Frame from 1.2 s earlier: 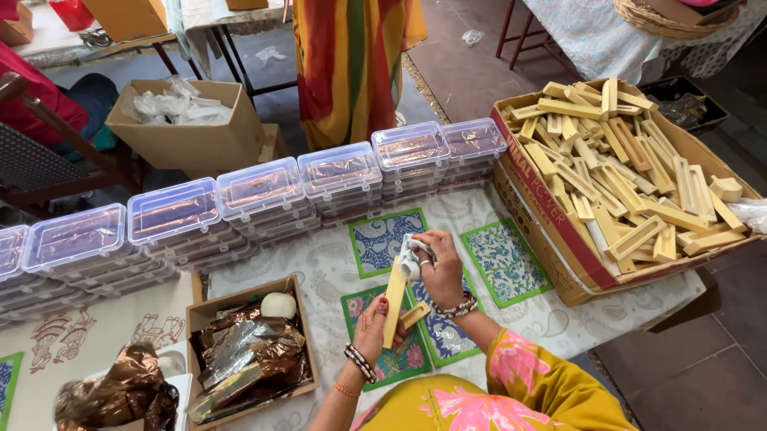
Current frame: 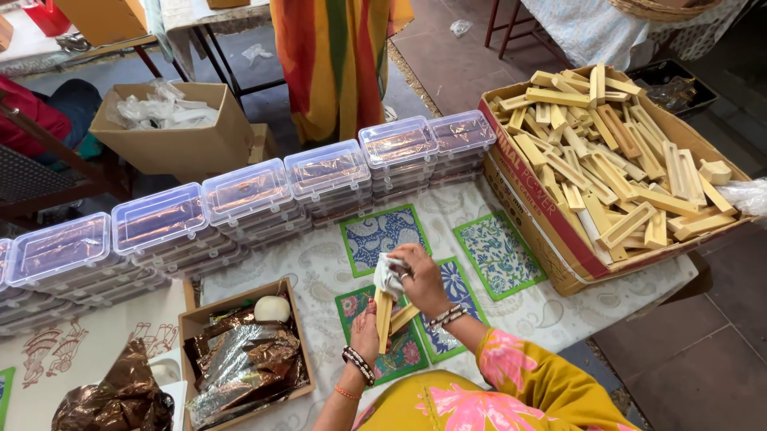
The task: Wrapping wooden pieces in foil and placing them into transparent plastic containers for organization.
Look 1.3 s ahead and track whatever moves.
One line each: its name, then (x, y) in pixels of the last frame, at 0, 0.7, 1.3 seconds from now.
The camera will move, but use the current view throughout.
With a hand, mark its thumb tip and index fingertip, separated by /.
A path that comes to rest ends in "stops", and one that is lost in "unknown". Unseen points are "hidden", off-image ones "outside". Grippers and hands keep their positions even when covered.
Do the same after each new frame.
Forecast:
long pale wooden piece: (383, 314) (370, 299) (332, 309)
small white cloth: (388, 274) (402, 279) (408, 294)
left hand: (368, 300)/(386, 314) (368, 301)/(368, 300) (380, 327)/(370, 304)
right hand: (398, 272)/(391, 258) (414, 282)/(409, 270) (418, 293)/(416, 282)

